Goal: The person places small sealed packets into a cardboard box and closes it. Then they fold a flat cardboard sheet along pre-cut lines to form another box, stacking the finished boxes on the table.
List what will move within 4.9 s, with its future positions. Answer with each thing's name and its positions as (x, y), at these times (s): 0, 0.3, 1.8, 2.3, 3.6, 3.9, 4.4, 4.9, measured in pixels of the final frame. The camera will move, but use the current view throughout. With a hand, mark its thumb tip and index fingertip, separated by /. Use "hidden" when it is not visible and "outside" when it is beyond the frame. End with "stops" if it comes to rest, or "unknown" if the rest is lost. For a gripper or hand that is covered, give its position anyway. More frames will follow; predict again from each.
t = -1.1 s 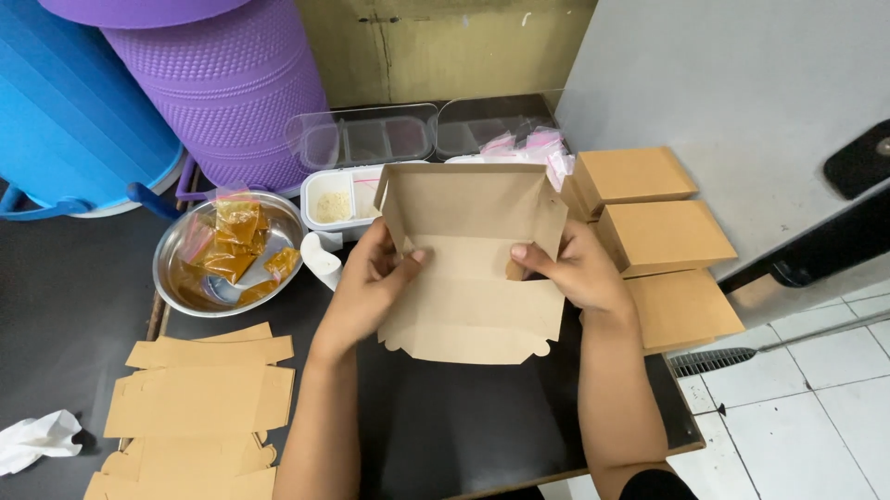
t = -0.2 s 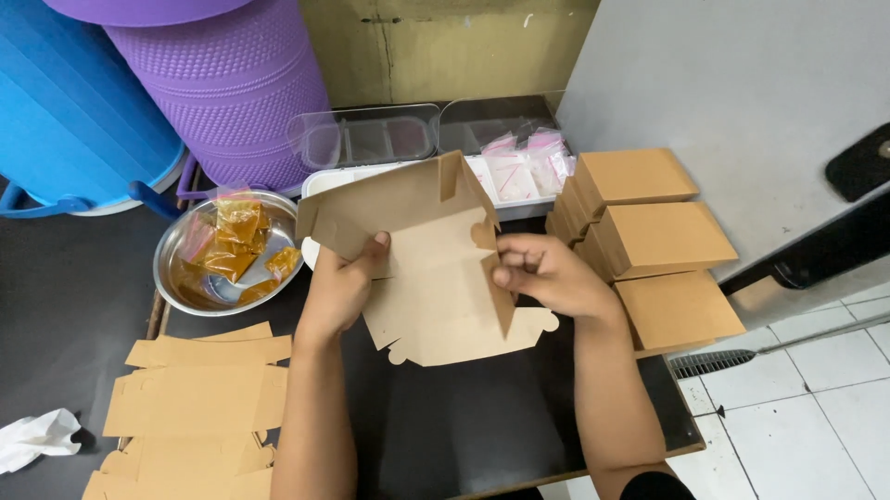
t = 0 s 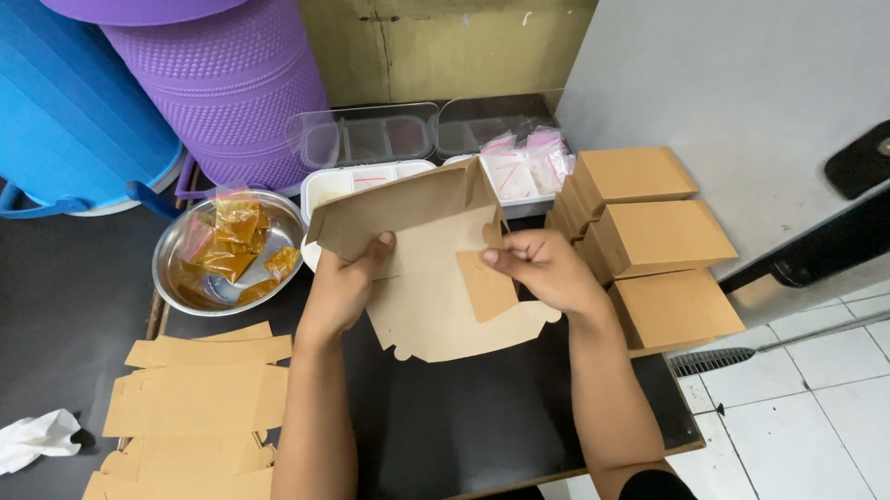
partly folded brown cardboard box: (424, 258) (439, 266) (424, 247) (393, 226) (352, 208) (349, 207) (371, 212) (403, 224)
left hand: (388, 219)/(388, 218) (388, 236)/(398, 201) (370, 203)/(385, 208) (338, 200)/(343, 194) (299, 210)/(302, 196) (290, 206)/(297, 195) (318, 206)/(319, 195) (341, 205)/(341, 197)
right hand: (488, 256)/(486, 262) (499, 265)/(499, 265) (504, 251)/(497, 256) (521, 218)/(495, 228) (501, 250)/(496, 263) (505, 253)/(495, 260) (498, 253)/(490, 257) (503, 280)/(493, 276)

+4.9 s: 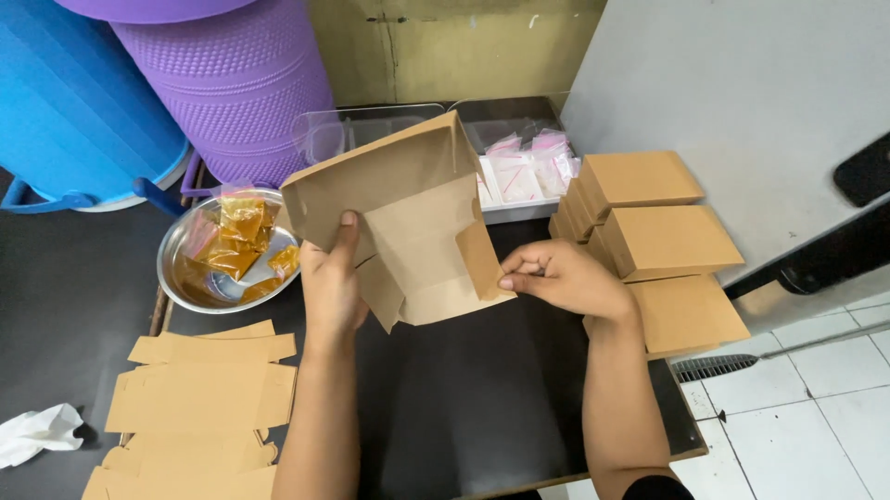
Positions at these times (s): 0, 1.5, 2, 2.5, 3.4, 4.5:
partly folded brown cardboard box: (407, 225) (510, 273) (500, 276) (511, 274) (537, 249) (453, 241)
left hand: (346, 206)/(347, 197) (436, 282)/(469, 279) (447, 294)/(458, 298) (446, 294)/(451, 325) (442, 275)/(455, 275) (462, 303)/(472, 288)
right hand: (506, 282)/(496, 279) (572, 245)/(577, 219) (555, 250)/(560, 221) (578, 238)/(580, 219) (604, 219)/(621, 201) (555, 241)/(544, 208)

